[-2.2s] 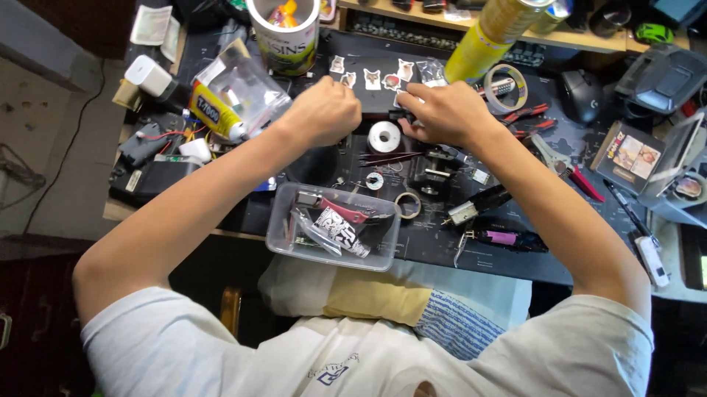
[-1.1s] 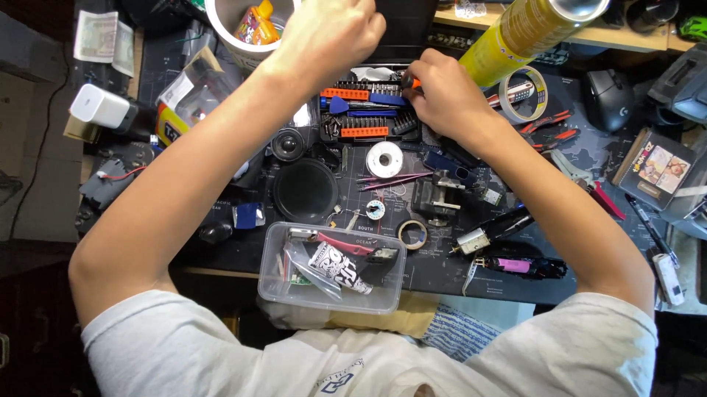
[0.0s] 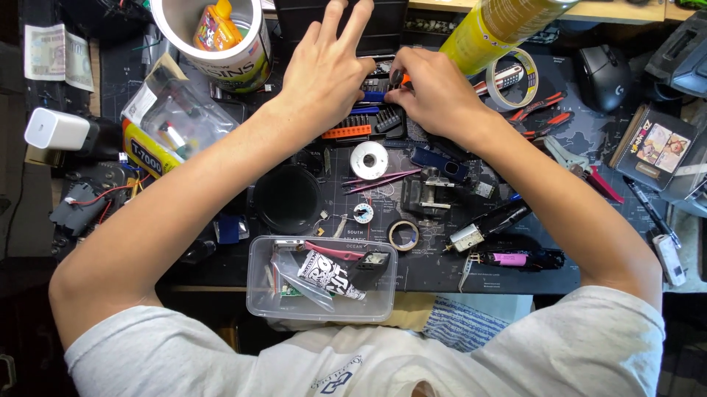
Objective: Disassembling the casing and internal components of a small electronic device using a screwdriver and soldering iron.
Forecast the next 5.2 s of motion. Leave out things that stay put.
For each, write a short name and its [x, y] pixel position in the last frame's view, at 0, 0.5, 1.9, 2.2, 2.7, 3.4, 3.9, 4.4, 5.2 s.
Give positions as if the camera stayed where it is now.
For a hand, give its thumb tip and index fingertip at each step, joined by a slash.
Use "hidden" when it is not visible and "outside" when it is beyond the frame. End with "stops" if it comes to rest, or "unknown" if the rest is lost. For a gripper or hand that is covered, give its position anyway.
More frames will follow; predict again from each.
orange and black screwdriver: [404, 79] [409, 78] [404, 87] [404, 83] [402, 89] [448, 226] [386, 292] [394, 314] [537, 258]
black bit case with cat stickers: [365, 94] [362, 96] [347, 79] [346, 74] [354, 97] [330, 193] stops
left hand: [358, 88]/[357, 73] [370, 93]/[363, 87] [368, 86]/[374, 80] [370, 86]/[374, 80] [335, 45]/[329, 44] [349, 217]/[356, 204] [274, 277]/[282, 260] [284, 306]/[290, 303] [189, 277]/[183, 253]
right hand: [388, 96]/[397, 78] [395, 93]/[396, 87] [394, 95]/[394, 90] [391, 92]/[392, 92] [388, 93]/[389, 84] [526, 227]/[421, 197] [442, 343]/[386, 275] [407, 358]/[372, 302] [539, 276]/[524, 241]

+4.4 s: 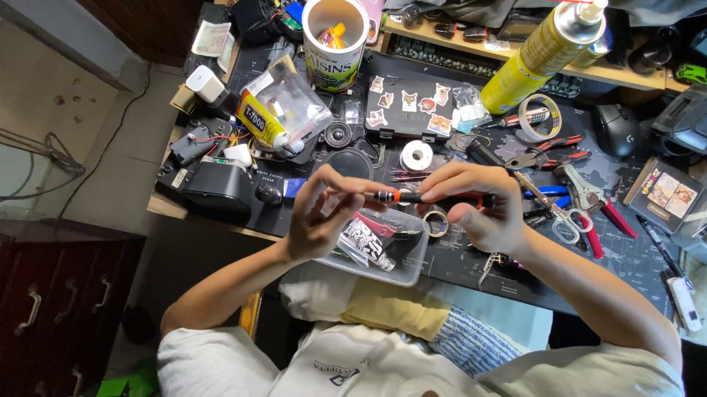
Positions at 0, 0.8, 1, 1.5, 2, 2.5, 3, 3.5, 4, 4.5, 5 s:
orange and black screwdriver: [442, 198] [549, 161] [602, 136] [658, 205] [412, 258] [410, 251] [421, 244] [421, 248] [517, 247] [537, 259] [548, 270]
clear plastic tub: [367, 243] [367, 243] [367, 243] [367, 243] [367, 242] [364, 235] [363, 232] [361, 232] [361, 234] [358, 235] [373, 223]
black plastic casing shell: hidden hidden hidden hidden [400, 238] [389, 233] [397, 233] [403, 232] [484, 227] [504, 236] [515, 246]
black and white comic-print casing shell: [367, 241] [367, 241] [367, 241] [367, 241] [368, 238] [356, 233] [357, 226] [365, 226] [392, 224] stops
left hand: [357, 195]/[362, 193] [295, 164]/[295, 147] [301, 137]/[285, 119] [371, 215]/[363, 202] [351, 248]/[354, 216] [343, 217]/[352, 217] [342, 212]/[359, 211] [351, 216]/[364, 213] [408, 229]/[401, 231] [421, 229]/[412, 229] [430, 221]/[428, 218]
right hand: [450, 219]/[423, 201] [550, 166]/[541, 156] [617, 131]/[584, 128] [616, 176]/[607, 179] [400, 253]/[398, 224] [400, 238]/[401, 220] [404, 227]/[410, 220] [409, 248]/[409, 212] [487, 237]/[492, 211] [510, 252]/[509, 220] [520, 259]/[521, 229]

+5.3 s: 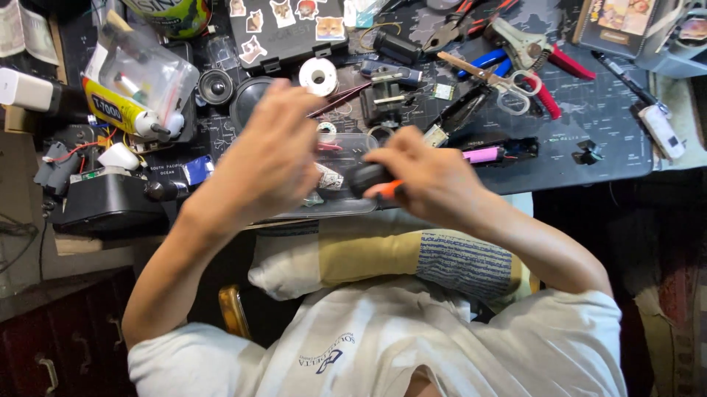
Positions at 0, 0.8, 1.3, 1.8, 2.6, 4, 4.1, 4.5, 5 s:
orange and black screwdriver: [387, 190] [304, 189] [661, 134] [637, 145] [602, 160] [613, 156] [606, 154] [574, 154] [556, 147]
black plastic casing shell: [368, 178] [310, 191] [278, 198] stops
left hand: [313, 160]/[313, 143] [310, 225]/[313, 226] [497, 192]/[487, 191] [493, 181]/[479, 181] [477, 181]/[469, 177] [490, 155]/[487, 158] [480, 153]/[488, 159] [484, 145]/[492, 149] [482, 138]/[487, 145]
right hand: [370, 194]/[370, 157] [294, 209]/[294, 159] [676, 140]/[623, 102] [684, 191]/[620, 179] [595, 168]/[650, 126] [599, 167]/[672, 145] [599, 169]/[614, 144] [584, 162]/[542, 153] [565, 153]/[531, 144]

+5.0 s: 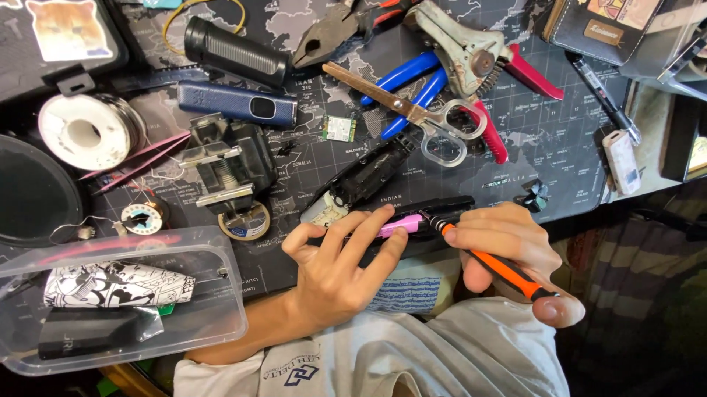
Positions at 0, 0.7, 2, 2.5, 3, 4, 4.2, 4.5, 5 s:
orange and black screwdriver: [488, 259] [479, 254] [443, 227] [440, 237] [436, 240] [440, 240] [450, 248] [457, 259] [437, 241]
right hand: [498, 284]/[458, 237] [475, 285]/[471, 244] [474, 259]/[457, 232] [453, 269]/[455, 244] [451, 270]/[454, 241] [462, 263]/[471, 250] [463, 264]/[466, 252] [462, 265]/[458, 246] [453, 265]/[467, 258]

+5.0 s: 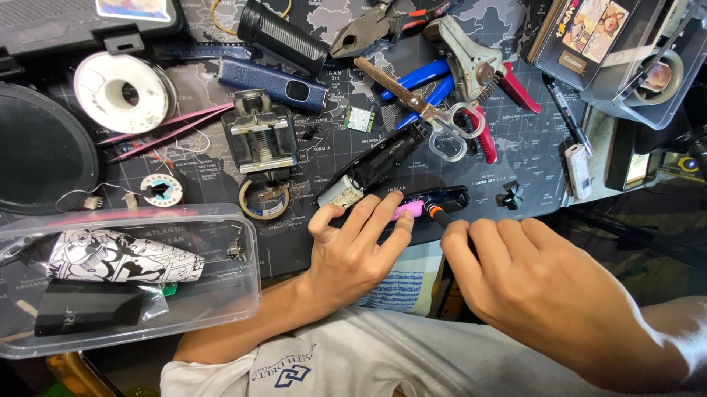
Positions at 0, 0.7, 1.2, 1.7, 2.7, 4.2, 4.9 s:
orange and black screwdriver: [446, 221] [447, 222] [463, 236] [448, 221] [504, 227] [451, 221] [450, 222]
right hand: [460, 241]/[472, 236] [466, 235]/[482, 239] [472, 237]/[476, 236] [474, 234]/[485, 247] [511, 250]/[526, 230] [441, 247]/[468, 219] [437, 249]/[476, 224]

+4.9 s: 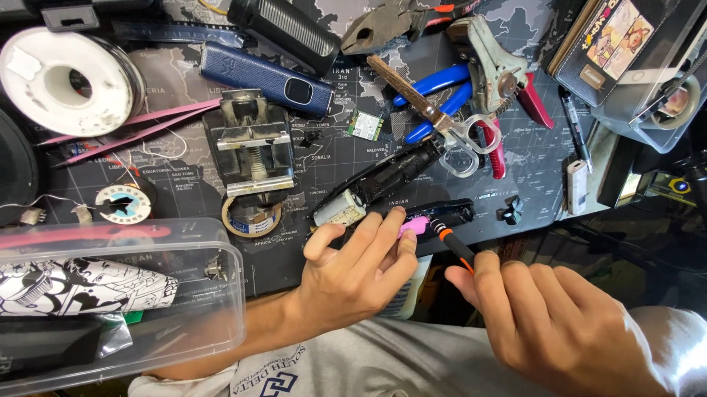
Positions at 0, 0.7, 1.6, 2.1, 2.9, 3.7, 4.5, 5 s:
orange and black screwdriver: [460, 250] [607, 291] [543, 263] [567, 247] [488, 256] [471, 275] [456, 255] [451, 254]
black device with pink battery: [421, 222] [448, 286] [407, 288] [443, 321] [443, 318] [410, 277] [404, 259] [402, 256]
left hand: [406, 234]/[404, 247] [433, 313]/[447, 256] [393, 320]/[412, 254] [453, 337]/[453, 298] [447, 340]/[444, 346] [418, 288]/[400, 274] [413, 275]/[387, 245] [411, 272]/[386, 244]
right hand: [444, 279]/[489, 255] [619, 323]/[618, 280] [551, 274]/[543, 252] [559, 274]/[545, 275] [464, 325]/[469, 275] [491, 277]/[486, 268] [474, 256]/[476, 254] [471, 258]/[475, 256]

